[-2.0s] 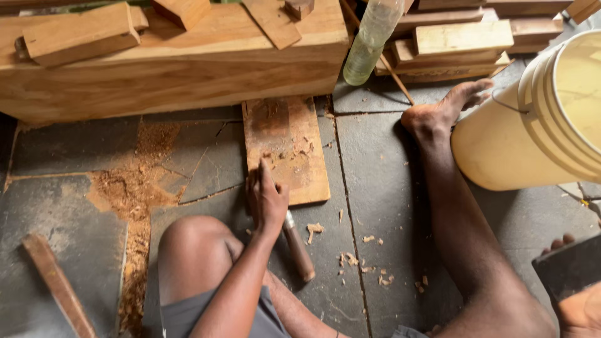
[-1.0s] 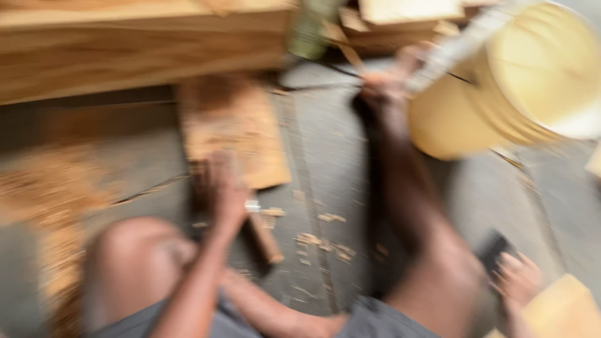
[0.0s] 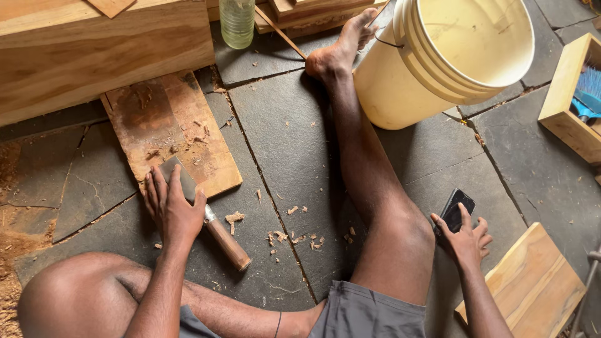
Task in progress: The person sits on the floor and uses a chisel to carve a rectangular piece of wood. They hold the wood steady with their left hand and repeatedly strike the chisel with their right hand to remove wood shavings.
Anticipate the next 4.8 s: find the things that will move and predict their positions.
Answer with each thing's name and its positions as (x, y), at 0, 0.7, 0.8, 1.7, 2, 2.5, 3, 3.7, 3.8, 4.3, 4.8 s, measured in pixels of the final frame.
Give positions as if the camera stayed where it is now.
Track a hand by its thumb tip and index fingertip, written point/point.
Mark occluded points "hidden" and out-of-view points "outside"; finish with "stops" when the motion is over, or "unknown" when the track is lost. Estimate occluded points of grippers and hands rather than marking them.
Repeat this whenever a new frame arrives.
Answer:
black smartphone: (454, 215) (454, 215) (455, 216) (456, 220) (458, 217) (469, 217) (434, 197) stops
wide chisel with wooden handle: (208, 215) (208, 215) (208, 215) (208, 215) (208, 215) (208, 215) (208, 215) (270, 216) (299, 235) (263, 233) (267, 224)
stained rectangular wooden board: (170, 136) (170, 136) (170, 136) (170, 136) (170, 136) (170, 136) (170, 136) (170, 136) (170, 136) (188, 149) (192, 144)
left hand: (201, 191)/(174, 164) (200, 191)/(175, 163) (201, 191)/(175, 163) (203, 191)/(178, 163) (202, 195)/(175, 167) (191, 197)/(144, 183) (166, 207)/(95, 193) (205, 212)/(127, 199) (200, 203)/(122, 189) (228, 214)/(184, 164) (232, 207)/(196, 170)
right hand: (431, 219)/(462, 205) (429, 226)/(475, 220) (433, 228)/(480, 222) (438, 240)/(471, 227) (440, 226)/(473, 227) (446, 225)/(470, 227) (296, 206)/(317, 169) (273, 258)/(282, 232) (302, 276)/(310, 244) (269, 263)/(269, 230) (275, 251)/(276, 220)

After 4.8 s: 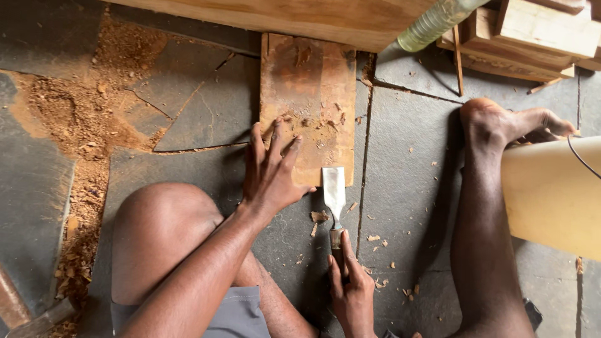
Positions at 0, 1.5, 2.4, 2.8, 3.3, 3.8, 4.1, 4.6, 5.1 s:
wide chisel with wooden handle: (336, 230) (338, 228) (338, 220) (340, 214) (343, 214) (337, 211) (343, 213) stops
right hand: (332, 261)/(348, 232) (334, 260)/(349, 230) (335, 252)/(349, 222) (336, 246)/(350, 216) (340, 246)/(352, 215) (334, 241)/(349, 211) (339, 244)/(353, 212) (338, 245)/(352, 214) (339, 240)/(352, 207)

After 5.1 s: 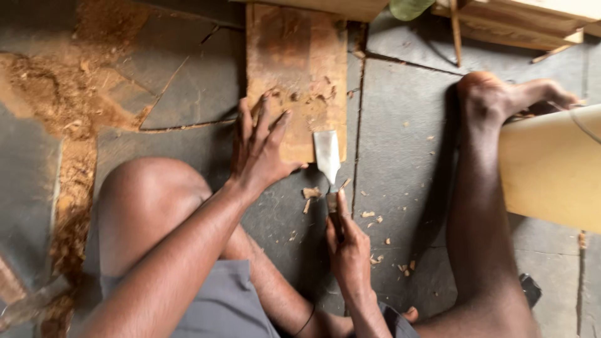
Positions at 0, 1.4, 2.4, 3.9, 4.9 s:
stained rectangular wooden board: (297, 84) (294, 86) (295, 78) (295, 76) (298, 69)
left hand: (301, 168)/(287, 108) (297, 172)/(282, 115) (302, 164)/(288, 104) (298, 163)/(284, 105) (290, 158)/(260, 82)
right hand: (329, 218)/(343, 185) (325, 230)/(340, 197) (327, 224)/(342, 191) (322, 216)/(341, 191) (318, 231)/(334, 199)

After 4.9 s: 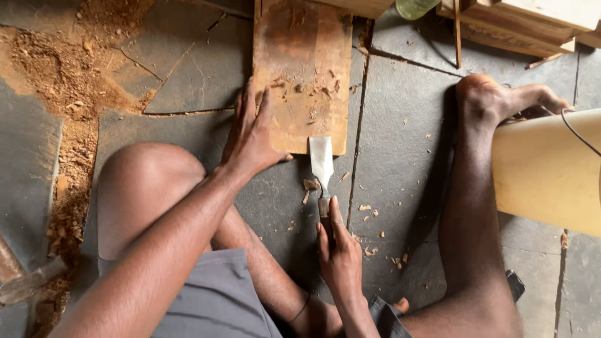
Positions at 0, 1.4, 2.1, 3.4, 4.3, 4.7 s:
wide chisel with wooden handle: (325, 198) (321, 207) (321, 205) (321, 210) (323, 204) (320, 204)
stained rectangular wooden board: (301, 76) (302, 87) (299, 88) (303, 94) (307, 85) (308, 77)
left hand: (293, 161)/(265, 88) (298, 170)/(270, 96) (297, 174)/(268, 103) (285, 177)/(270, 115) (286, 170)/(274, 105) (286, 166)/(274, 98)

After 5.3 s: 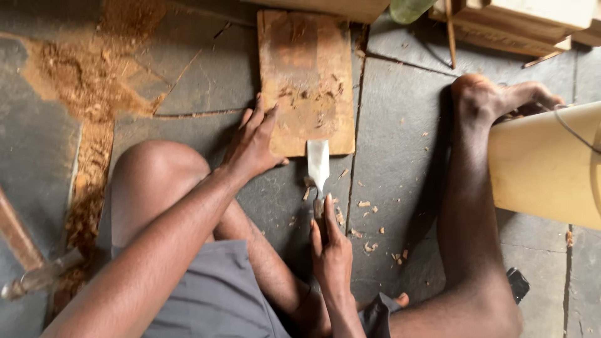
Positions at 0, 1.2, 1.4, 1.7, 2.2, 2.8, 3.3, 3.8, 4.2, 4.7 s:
wide chisel with wooden handle: (319, 199) (312, 196) (316, 196) (317, 200) (316, 199) (312, 202) (310, 195) (307, 202) (307, 199) (308, 195)
left hand: (287, 165)/(275, 103) (286, 165)/(273, 100) (285, 166)/(273, 99) (285, 166)/(273, 99) (285, 166)/(272, 99) (284, 166)/(275, 101) (284, 162)/(275, 96) (294, 158)/(270, 89) (299, 166)/(274, 95) (310, 155)/(251, 104)
right hand: (314, 225)/(332, 196) (306, 218)/(325, 190) (312, 221)/(329, 192) (312, 226)/(329, 196) (310, 224)/(328, 195) (307, 223)/(325, 193) (305, 219)/(322, 190) stops

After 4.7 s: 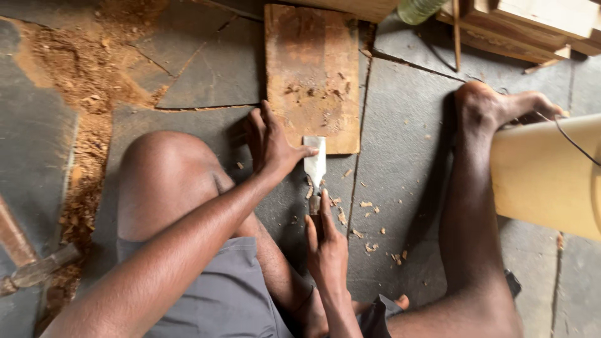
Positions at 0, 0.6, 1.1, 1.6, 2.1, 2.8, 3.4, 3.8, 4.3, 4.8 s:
wide chisel with wooden handle: (315, 195) (314, 197) (317, 196) (318, 198) (311, 194) (327, 196) (331, 197) (337, 196) (340, 200) (341, 201)
stained rectangular wooden board: (313, 81) (314, 77) (313, 80) (312, 81) (313, 78) (320, 81) (323, 74) (322, 83) (324, 82) (327, 94)
left hand: (316, 154)/(259, 100) (316, 155)/(262, 98) (317, 151)/(263, 100) (321, 147)/(262, 97) (318, 147)/(262, 98) (301, 160)/(273, 100) (315, 157)/(282, 95) (315, 167)/(285, 109) (319, 168)/(286, 100) (317, 171)/(287, 105)
right hand: (307, 221)/(327, 191) (306, 222)/(327, 192) (311, 220)/(329, 189) (313, 220)/(330, 187) (303, 217)/(325, 187) (320, 219)/(339, 190) (323, 219)/(345, 189) (330, 217)/(351, 190) (331, 225)/(352, 196) (333, 224)/(353, 198)

